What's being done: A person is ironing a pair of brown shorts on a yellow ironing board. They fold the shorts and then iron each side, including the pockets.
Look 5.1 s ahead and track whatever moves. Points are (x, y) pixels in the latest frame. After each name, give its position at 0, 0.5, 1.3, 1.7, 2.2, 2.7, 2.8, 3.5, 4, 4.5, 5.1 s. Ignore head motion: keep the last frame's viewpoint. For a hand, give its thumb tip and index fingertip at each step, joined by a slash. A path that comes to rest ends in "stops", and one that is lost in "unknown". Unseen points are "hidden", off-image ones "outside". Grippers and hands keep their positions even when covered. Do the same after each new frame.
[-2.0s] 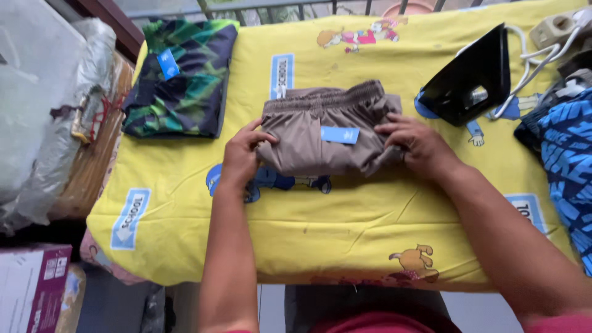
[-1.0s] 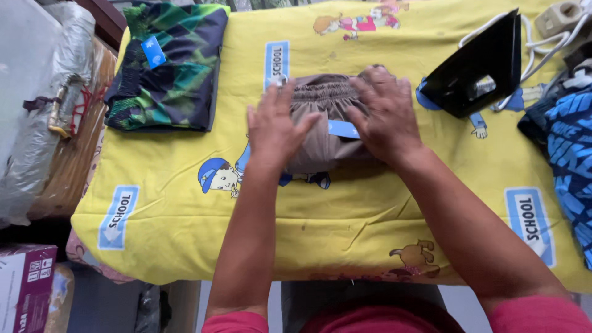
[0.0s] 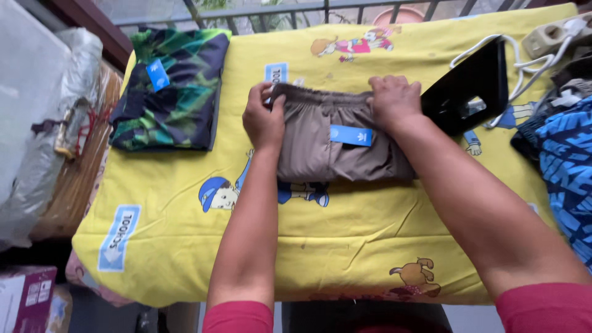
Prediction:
black iron: (470, 91) (470, 91) (470, 91) (467, 92) (393, 149) (404, 146) (405, 144) (390, 126) (362, 123) (378, 151) (387, 149)
left hand: (283, 98)/(270, 85) (330, 121)/(311, 94) (335, 138)/(306, 103) (355, 151)/(316, 109) (356, 166)/(318, 120) (348, 147)/(353, 125) (347, 133)/(349, 127) (340, 156)/(329, 122) (333, 155)/(327, 117) (327, 152)/(328, 118) (339, 152)/(329, 115)
right hand: (371, 100)/(372, 84) (337, 113)/(346, 91) (356, 149)/(376, 113) (464, 103)/(495, 88) (382, 116)/(398, 104) (393, 110)/(409, 106) (393, 112)/(407, 104) (376, 93)/(387, 86) (343, 94)/(352, 84) (358, 121)/(372, 113) (371, 121)/(383, 105)

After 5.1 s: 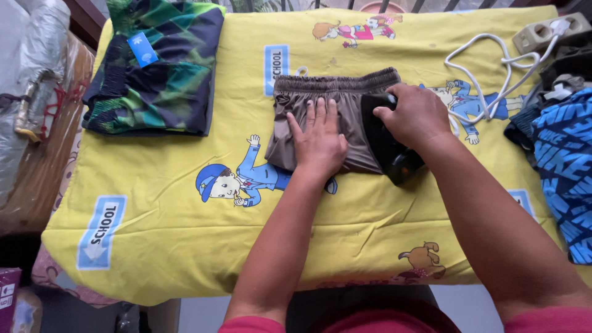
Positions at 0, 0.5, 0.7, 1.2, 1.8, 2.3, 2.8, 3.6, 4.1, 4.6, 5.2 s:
black iron: (390, 139) (381, 122) (355, 116) (330, 98) (384, 115) (390, 147) (326, 153) (298, 162) (401, 173) (423, 137) (465, 115)
left hand: (341, 140)/(332, 102) (344, 144)/(305, 109) (346, 145)/(304, 109) (349, 147)/(287, 111) (346, 145)/(287, 112) (299, 137)/(277, 115) (273, 161)/(261, 126) (256, 162)/(242, 125) (318, 165)/(299, 135) (315, 164)/(297, 135) (295, 102)/(274, 104)
right hand: (379, 110)/(390, 94) (369, 95)/(378, 74) (338, 101)/(338, 78) (317, 93)/(307, 70) (364, 85)/(382, 90) (379, 120)/(390, 101) (294, 115)/(313, 109) (263, 143)/(266, 137) (388, 152)/(394, 130) (413, 109)/(424, 98) (379, 100)/(405, 95)

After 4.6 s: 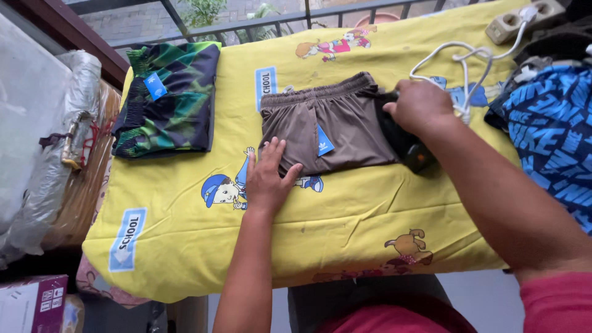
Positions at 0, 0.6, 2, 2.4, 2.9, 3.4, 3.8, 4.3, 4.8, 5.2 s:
brown shorts with blue tag: (328, 127) (328, 131) (320, 147) stops
black iron: (403, 130) (442, 104) (433, 107) (347, 121) (369, 124) (317, 144) (287, 134) (286, 157) (338, 157) (380, 127)
left hand: (301, 165)/(284, 141) (282, 113)/(266, 118) (324, 142)/(296, 119) (323, 166)/(284, 132) (325, 170)/(283, 133) (282, 157)/(247, 134) (279, 166)/(238, 137) (221, 169)/(202, 158) (271, 157)/(263, 136) (271, 158)/(248, 135)
right hand: (387, 105)/(398, 94) (359, 102)/(384, 93) (423, 87)/(444, 77) (331, 102)/(340, 86) (344, 101)/(372, 105) (303, 134)/(305, 114) (265, 123)/(267, 109) (263, 153)/(265, 138) (319, 143)/(327, 128) (366, 106)/(385, 98)

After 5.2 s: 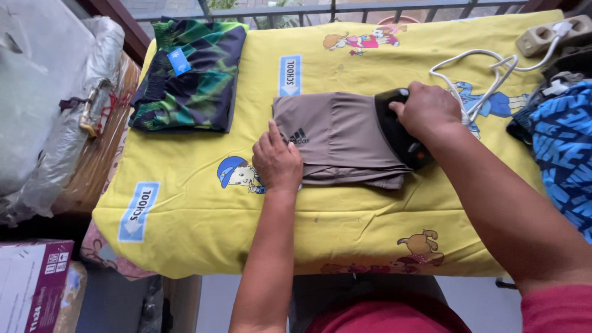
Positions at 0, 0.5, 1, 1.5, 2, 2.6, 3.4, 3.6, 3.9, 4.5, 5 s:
brown shorts with blue tag: (340, 139) (346, 141) (347, 138) (334, 139) (299, 123) (259, 98) (201, 83) (195, 71) stops
black iron: (403, 128) (475, 75) (477, 99) (472, 101) stops
left hand: (291, 146)/(270, 120) (274, 148)/(284, 140) (290, 157)/(290, 138) (283, 142)/(274, 129) (216, 125)/(227, 130) (209, 116)/(208, 117) (172, 109)/(150, 116) (173, 95)/(129, 84) (223, 104)/(181, 87) (227, 105)/(181, 90) (227, 102)/(183, 80)
right hand: (393, 104)/(413, 99) (491, 59)/(506, 61) (471, 114)/(495, 111) (399, 181)/(378, 163) (352, 78)/(346, 74) (270, 36)/(273, 37) (182, 39)/(184, 24) (183, 35)/(183, 12) (165, 66)/(167, 42) (185, 81)/(187, 54) (238, 78)/(245, 56)

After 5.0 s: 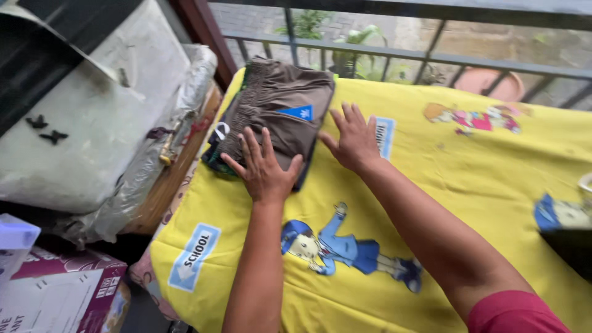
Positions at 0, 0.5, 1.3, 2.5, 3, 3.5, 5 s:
black iron: (572, 250) (572, 250) (572, 250) (572, 250) (572, 250) (572, 250) outside
brown shorts: hidden hidden outside outside (458, 273) (463, 258) (439, 263)
left hand: (303, 158)/(265, 130) (399, 203)/(379, 170) (557, 325)/(552, 317) (466, 257)/(470, 258) (382, 213)/(388, 195) (371, 222)/(367, 198) (364, 221)/(324, 182)
right hand: (319, 134)/(331, 111) (421, 210)/(440, 183) outside (494, 321)/(484, 284) (444, 318)/(460, 260) outside outside

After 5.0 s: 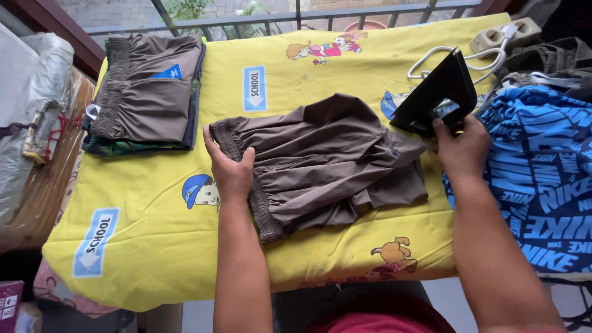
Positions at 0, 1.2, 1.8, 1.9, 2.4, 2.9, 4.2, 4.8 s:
black iron: (437, 97) (479, 71) stops
brown shorts: (319, 166) (319, 172) (350, 29) (372, 5) (325, 124) (320, 140) stops
left hand: (249, 149)/(205, 127) (276, 244)/(281, 211) (220, 34)/(226, 4) (220, 35)/(236, 14) (252, 171)/(263, 165) (335, 171)/(307, 127) (345, 185)/(311, 130) (314, 112)/(305, 91)
right hand: (438, 121)/(447, 125) (397, 191)/(424, 188) outside (466, 7)/outside (409, 154)/(408, 127) (357, 108)/(361, 104) (366, 83)/(394, 45) (314, 125)/(316, 101)

